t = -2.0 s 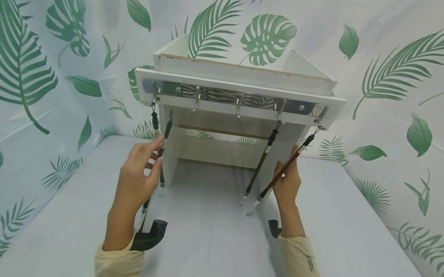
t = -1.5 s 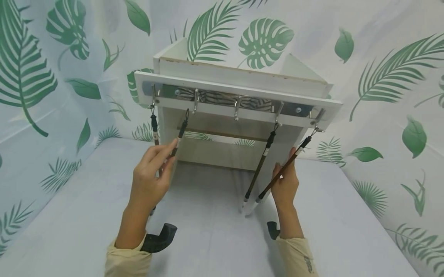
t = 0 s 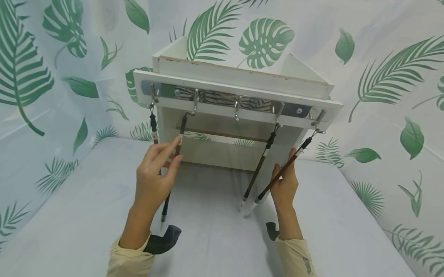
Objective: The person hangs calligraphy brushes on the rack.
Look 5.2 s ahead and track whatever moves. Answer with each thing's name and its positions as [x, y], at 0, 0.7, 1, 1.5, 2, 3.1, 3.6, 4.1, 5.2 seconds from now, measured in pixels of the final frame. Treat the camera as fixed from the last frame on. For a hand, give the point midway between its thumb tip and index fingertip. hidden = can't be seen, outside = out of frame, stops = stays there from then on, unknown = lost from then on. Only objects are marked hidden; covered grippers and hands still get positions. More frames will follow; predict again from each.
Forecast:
dark-handled calligraphy brush: [173, 167] [173, 164] [173, 165] [173, 164] [172, 165] [180, 162] [185, 160] [188, 158] [193, 157]
left hand: [188, 148] [191, 146] [193, 146] [192, 146] [190, 144] [195, 147] [196, 150] [197, 149] [155, 139]

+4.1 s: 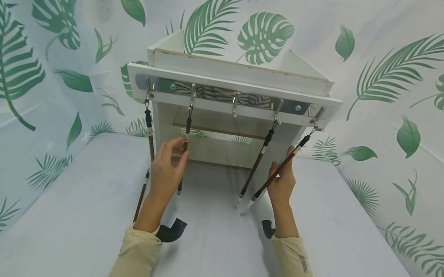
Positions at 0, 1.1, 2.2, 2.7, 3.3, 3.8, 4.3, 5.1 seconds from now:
brown-handled calligraphy brush: [141, 199] [141, 199] [140, 199] [138, 194] [134, 167] [135, 163] [161, 167] [200, 162]
left hand: [194, 146] [151, 135] [155, 190] [152, 182] [144, 147] [145, 147] [172, 154] [215, 153]

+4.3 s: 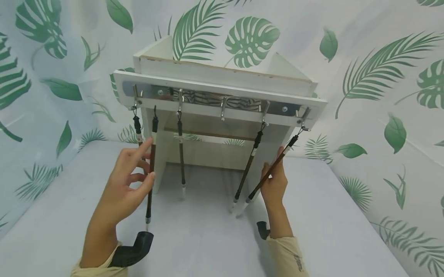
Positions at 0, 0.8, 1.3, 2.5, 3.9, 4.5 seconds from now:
brown-handled calligraphy brush: [151, 172] [190, 166] [200, 167] [205, 169] [203, 173] [203, 174]
left hand: [162, 159] [204, 156] [211, 157] stops

